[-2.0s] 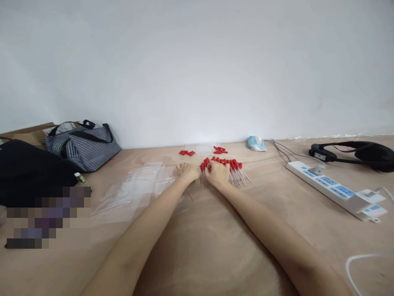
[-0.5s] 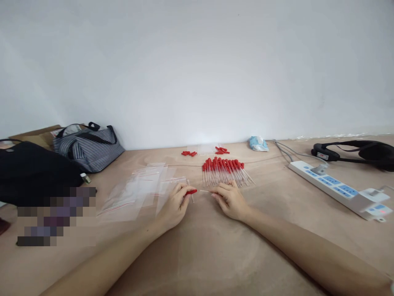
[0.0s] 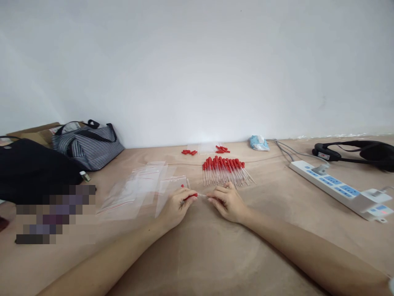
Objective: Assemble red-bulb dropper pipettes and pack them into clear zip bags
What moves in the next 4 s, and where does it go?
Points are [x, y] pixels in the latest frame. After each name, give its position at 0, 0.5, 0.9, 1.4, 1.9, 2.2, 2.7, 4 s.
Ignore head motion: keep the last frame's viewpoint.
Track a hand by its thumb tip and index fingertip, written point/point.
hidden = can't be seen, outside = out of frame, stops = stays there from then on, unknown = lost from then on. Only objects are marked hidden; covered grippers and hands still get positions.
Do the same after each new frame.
red rubber bulb: [193, 195] [195, 202] [196, 204] [201, 168] stops
glass dropper tube: [204, 196] [205, 201] [205, 204] [207, 176] [200, 180] stops
red rubber bulb: [183, 186] [183, 186] [183, 186] [183, 186] [182, 189] [182, 189] [187, 188] [199, 203]
glass dropper tube: [189, 185] [189, 185] [189, 185] [189, 185] [189, 185] [189, 185] [210, 186] [210, 204]
left hand: [195, 196]/[199, 198] [198, 204]/[199, 207] [199, 205]/[201, 210] [183, 188]/[184, 179] [185, 192]/[185, 189] [184, 190]/[183, 190] [186, 189]/[190, 190] [202, 204]/[203, 208]
right hand: [211, 200]/[206, 199] [215, 201]/[208, 202] [209, 204]/[204, 208] [210, 181]/[206, 174] [200, 176]/[200, 175] [189, 186]/[194, 187] [215, 189]/[216, 192] [211, 203]/[209, 207]

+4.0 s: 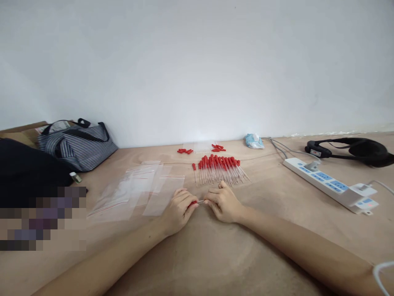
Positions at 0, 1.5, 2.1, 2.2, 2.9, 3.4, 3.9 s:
red rubber bulb: [194, 202] [233, 167] [233, 177] [233, 177] [216, 192] [221, 192] [217, 197]
glass dropper tube: [203, 202] [226, 182] [220, 189] [218, 191] [203, 200] [206, 198] [204, 201]
clear zip bag: [163, 195] [189, 207] [192, 207] [192, 206] [193, 203] [201, 203] [200, 204]
left hand: [197, 203]/[199, 207] [191, 218]/[201, 203] [194, 217]/[201, 201] [194, 216]/[201, 199] [200, 212]/[208, 194] [199, 212]/[204, 193] [191, 216]/[197, 205]
right hand: [207, 201]/[205, 205] [230, 170]/[231, 162] [228, 178]/[230, 173] [227, 179]/[229, 175] [210, 195]/[216, 195] [216, 200]/[217, 196] [215, 199]/[221, 196]

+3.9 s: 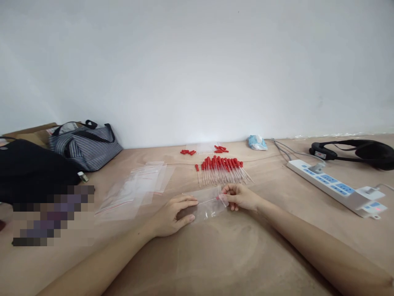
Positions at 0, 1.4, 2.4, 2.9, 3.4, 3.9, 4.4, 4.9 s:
red rubber bulb: [220, 197] [216, 205] stops
glass dropper tube: [208, 201] [201, 207] stops
red-bulb dropper pipette: hidden hidden [226, 154] [245, 179] [235, 184] [214, 198] [211, 201] [211, 201]
right hand: [219, 199]/[224, 196] [228, 196]/[227, 197] [223, 150]/[223, 152] [253, 167]/[251, 168] [243, 174]/[245, 177] [224, 195]/[224, 196] [228, 176]/[226, 177] [214, 155]/[215, 157]

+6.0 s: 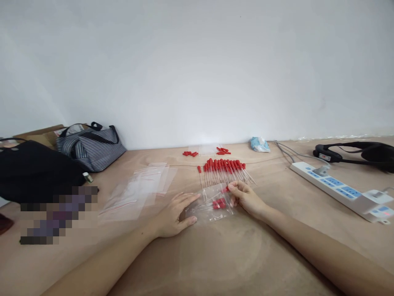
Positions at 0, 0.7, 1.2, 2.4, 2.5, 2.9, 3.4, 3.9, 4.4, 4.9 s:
red-bulb dropper pipette: [222, 192] [211, 201] [211, 201] hidden hidden hidden hidden hidden hidden hidden
red-bulb dropper pipette: hidden hidden [230, 163] [222, 191] [218, 196] [211, 197] stops
red-bulb dropper pipette: hidden hidden hidden hidden hidden hidden [244, 168] [249, 159] [247, 184] [244, 191]
right hand: [227, 186]/[230, 189] [228, 183]/[230, 189] [226, 159]/[227, 161] [229, 186]/[231, 186] [225, 190]/[228, 190] [220, 193]/[224, 194] [239, 162]/[241, 164] [247, 153]/[247, 157] [249, 178]/[250, 177] [243, 185]/[247, 183]

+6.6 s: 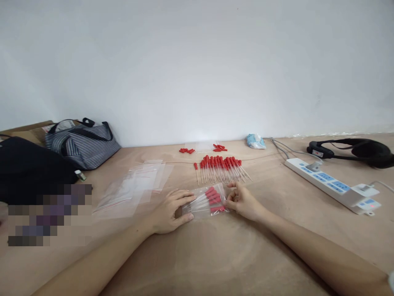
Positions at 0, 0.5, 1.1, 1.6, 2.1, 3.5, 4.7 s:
clear zip bag: [205, 202] [188, 205] [180, 177] stops
clear zip bag: hidden hidden hidden [133, 191] hidden [188, 211] [197, 201]
red-bulb dropper pipette: hidden hidden hidden hidden hidden [209, 161] [230, 181]
left hand: [192, 217]/[199, 200] [190, 224]/[206, 215] [185, 177]/[185, 171] [147, 178]/[141, 171] unknown
right hand: [224, 203]/[227, 189] [209, 207]/[204, 195] [213, 205]/[210, 198] [214, 205]/[211, 202] [214, 206]/[212, 205] [206, 156]/[208, 155] [236, 168]/[237, 173]

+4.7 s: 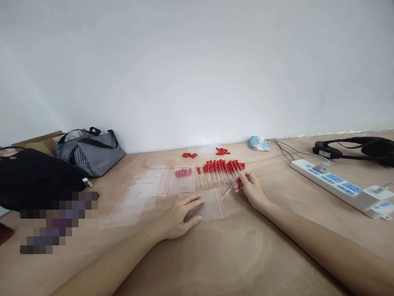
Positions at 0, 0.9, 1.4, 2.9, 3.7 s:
clear zip bag: [202, 206] [202, 205] [204, 205] [213, 207] [212, 207]
red-bulb dropper pipette: [235, 185] [214, 201] [210, 205] [214, 206] [214, 206]
red-bulb dropper pipette: hidden hidden hidden [241, 167] [219, 197]
right hand: [240, 171]/[242, 176] [219, 201]/[222, 196] [219, 204]/[220, 202] [243, 153]/[244, 158] [226, 191]/[227, 191]

